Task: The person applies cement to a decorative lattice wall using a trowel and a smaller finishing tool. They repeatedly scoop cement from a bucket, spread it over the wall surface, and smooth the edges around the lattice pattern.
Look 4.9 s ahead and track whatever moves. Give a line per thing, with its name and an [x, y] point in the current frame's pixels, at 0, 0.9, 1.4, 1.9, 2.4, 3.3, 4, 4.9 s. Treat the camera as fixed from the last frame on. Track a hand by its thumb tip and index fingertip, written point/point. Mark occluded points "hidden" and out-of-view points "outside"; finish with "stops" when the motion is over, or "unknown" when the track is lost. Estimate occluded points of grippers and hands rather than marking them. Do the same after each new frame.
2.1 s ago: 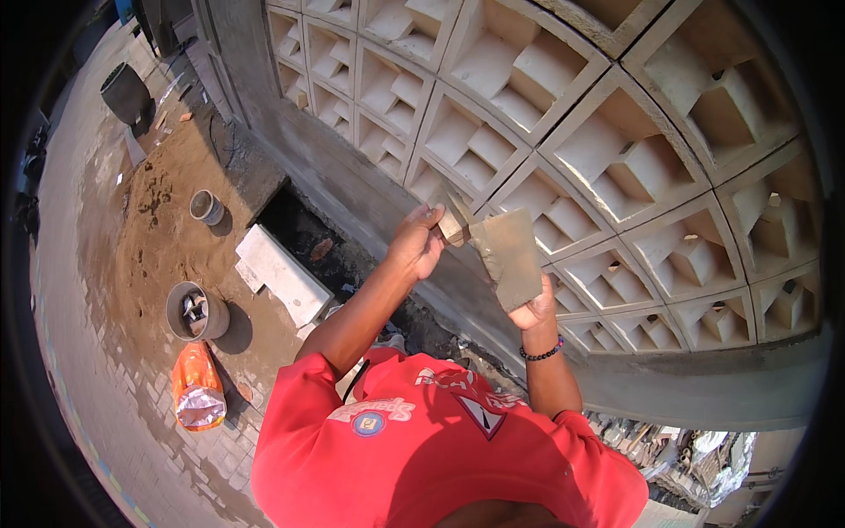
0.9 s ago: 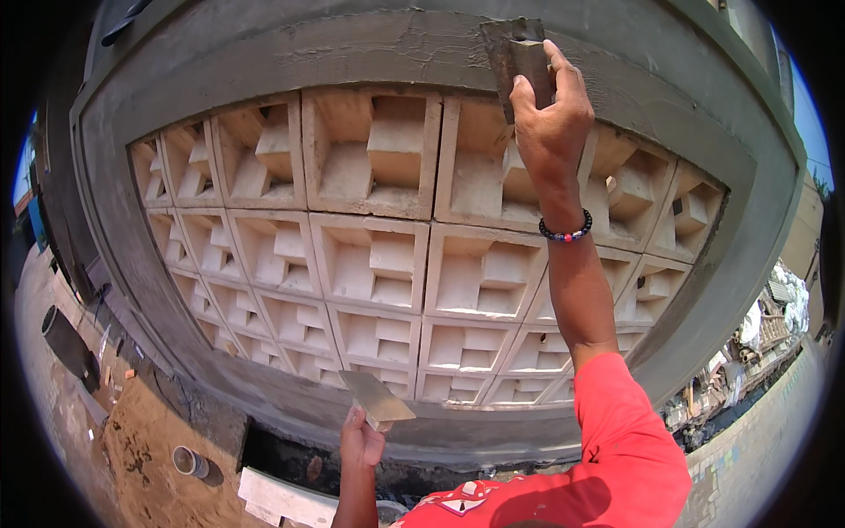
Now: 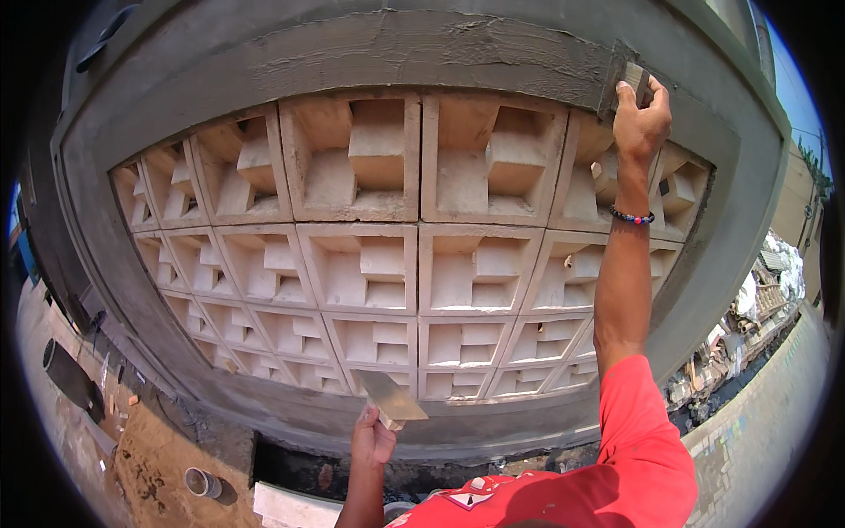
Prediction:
steel trowel with dark handle: [625, 83] [610, 81] [286, 85] [633, 74] [320, 44] [428, 46] [321, 89] [637, 343]
steel trowel with light wooden handle: [391, 397] [365, 419] [372, 420] [373, 420] [364, 435] [358, 444] [341, 463] [481, 403]
left hand: [374, 408]/[379, 394] [349, 431]/[352, 415] [359, 434]/[359, 417] [354, 431]/[356, 416] [350, 447]/[350, 430] [345, 455]/[344, 440] [334, 479]/[331, 465] [463, 412]/[478, 400]
right hand: [624, 83]/[643, 77] [606, 79]/[624, 75] [300, 88]/[314, 61] [631, 73]/[644, 71] [317, 44]/[341, 24] [427, 47]/[452, 38] [349, 86]/[320, 75] [653, 351]/[642, 333]

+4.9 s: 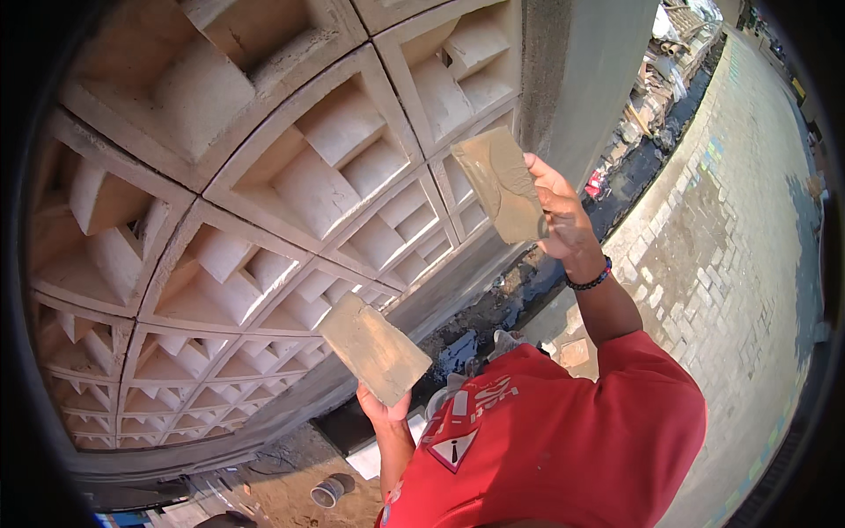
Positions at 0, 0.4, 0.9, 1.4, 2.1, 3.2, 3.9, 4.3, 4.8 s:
steel trowel with dark handle: [502, 183] [592, 213] [539, 231] [531, 253] [561, 223] [562, 276] [604, 318] [620, 273] [607, 171]
steel trowel with light wooden handle: [374, 348] [429, 323] [494, 274] [495, 263] [485, 267] [522, 327] [574, 340] [582, 283] [562, 284]
left hand: [363, 373]/[369, 349] [403, 342]/[421, 325] [473, 290]/[491, 270] [480, 272]/[494, 254] [467, 269]/[487, 253] [512, 335]/[519, 319] [571, 343]/[570, 337] [581, 283]/[581, 279] [557, 287]/[559, 280]
right hand: [536, 186]/[505, 156] [608, 222]/[597, 202] [557, 246]/[555, 214] [546, 263]/[544, 241] [582, 218]/[560, 196] [576, 263]/[553, 255] [613, 306]/[594, 309] [624, 261]/[615, 267] [615, 171]/[606, 169]

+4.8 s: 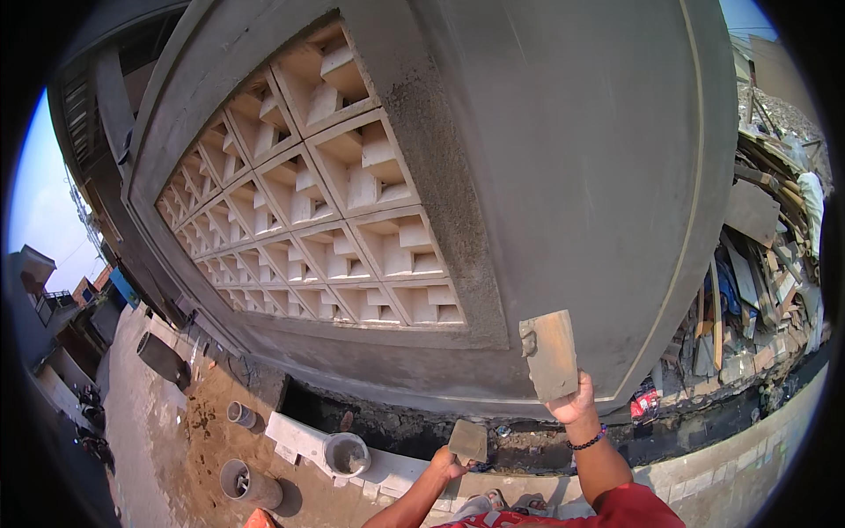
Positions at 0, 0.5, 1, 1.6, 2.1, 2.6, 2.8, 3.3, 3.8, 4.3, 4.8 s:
steel trowel with dark handle: [551, 355] outside outside outside outside outside outside [390, 5] outside [449, 48] outside
steel trowel with light wooden handle: [469, 441] [420, 449] [426, 463] [429, 450] [423, 450] [427, 425] [432, 426] [431, 428] [430, 426] [439, 420] [425, 431]
left hand: [462, 438]/[471, 435] [409, 446]/[416, 443] [415, 458]/[420, 454] [416, 451]/[421, 447] [412, 452]/[416, 447] [416, 429]/[421, 420] [421, 429]/[428, 421] [418, 433]/[425, 425] [422, 429]/[429, 424] [427, 424]/[434, 417] [415, 434]/[421, 428]
right hand: [564, 365]/[551, 352] [502, 1]/outside outside outside outside outside outside [413, 3]/outside outside [459, 50]/[456, 24] outside

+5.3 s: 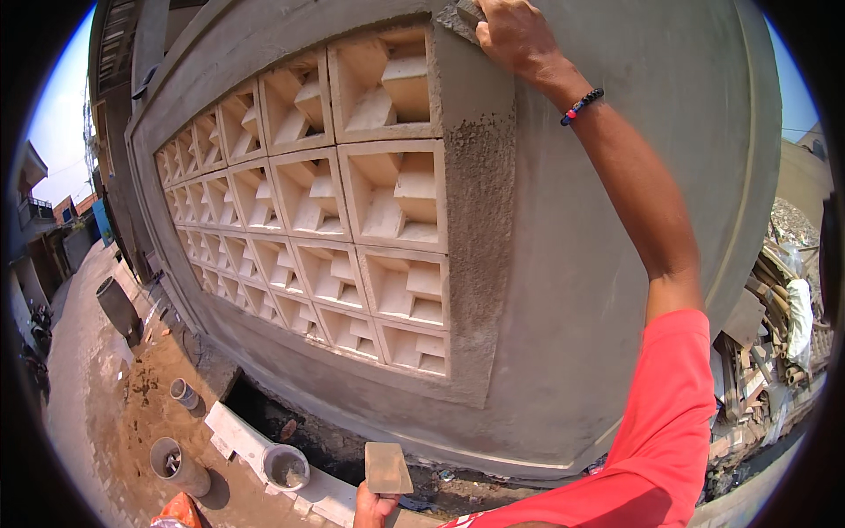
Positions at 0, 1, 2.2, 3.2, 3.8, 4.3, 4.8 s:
steel trowel with dark handle: [462, 20] [526, 107] [555, 58] [518, 75] [497, 85] [552, 83] [449, 109]
steel trowel with light wooden handle: [387, 469] [399, 462] [392, 472] [410, 460] [404, 462] [394, 467] [392, 469]
left hand: [379, 469]/[387, 466] [389, 462]/[397, 459] [381, 474]/[388, 467] [396, 463]/[403, 459] [393, 464]/[402, 460] [384, 468]/[392, 464] [378, 469]/[388, 463]
right hand: [486, 16]/[474, 7] [535, 117]/[540, 92] [560, 44]/[566, 23] outside [530, 79]/[503, 57] [562, 84]/[564, 65] [475, 121]/[476, 85]

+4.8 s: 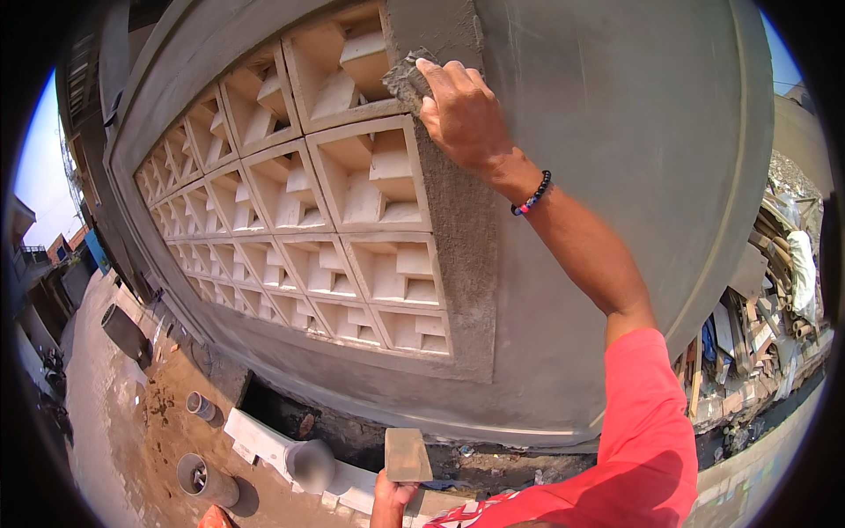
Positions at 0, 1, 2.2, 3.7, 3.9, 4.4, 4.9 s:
steel trowel with dark handle: [409, 82] [533, 70] outside [505, 128] [522, 76] outside outside
steel trowel with light wooden handle: [407, 455] [395, 460] [416, 447] [429, 429] [423, 426] [417, 423] [409, 420]
left hand: [393, 457]/[402, 450] [379, 462]/[390, 455] [405, 450]/[413, 446] [419, 429]/[427, 424] [413, 426]/[421, 423] [407, 424]/[416, 421] [400, 422]/[409, 418]
right hand: [439, 90]/[435, 52] [547, 79]/[545, 55] outside [527, 112]/[503, 85] [542, 68]/[524, 50] outside outside

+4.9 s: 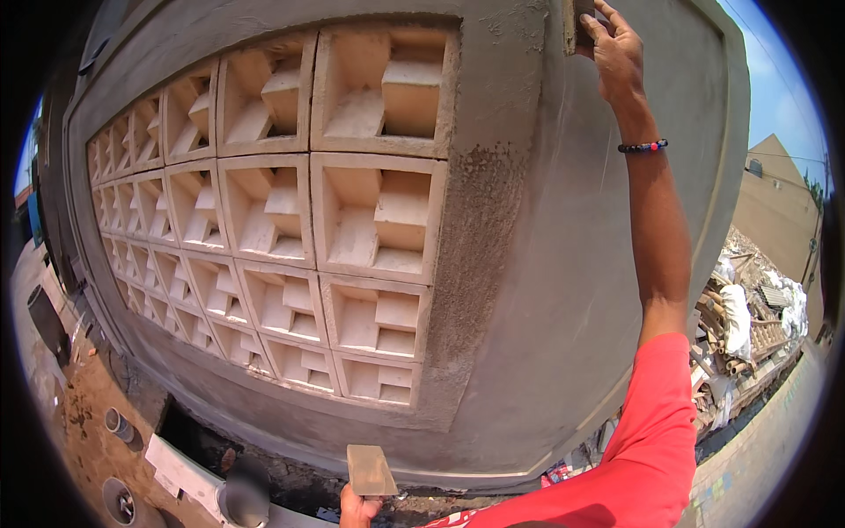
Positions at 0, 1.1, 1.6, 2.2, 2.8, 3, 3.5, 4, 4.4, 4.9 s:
steel trowel with dark handle: [576, 24] [574, 85] [500, 97] [529, 174] [529, 181] [529, 184] [529, 190] [527, 360] [518, 431] [501, 475]
steel trowel with light wooden handle: [370, 470] [372, 471] [359, 485] [362, 492] [351, 510] [360, 512] [377, 512] [413, 480] [454, 466] [458, 476]
left hand: [361, 472]/[369, 468] [359, 472]/[367, 468] [346, 488]/[356, 481] [347, 495]/[356, 488] [337, 511]/[345, 503] [344, 513]/[354, 505] [365, 518]/[372, 510] [399, 490]/[410, 474] [440, 476]/[448, 457] [443, 484]/[450, 466]
right hand: [583, 22]/[585, 3] [585, 93]/[600, 72] [526, 109]/[536, 84] [544, 179]/[542, 154] [592, 19]/[587, 6] [574, 9]/[566, 2] [539, 203]/[538, 179] [551, 359]/[521, 338] [517, 429]/[528, 412] [504, 469]/[511, 467]

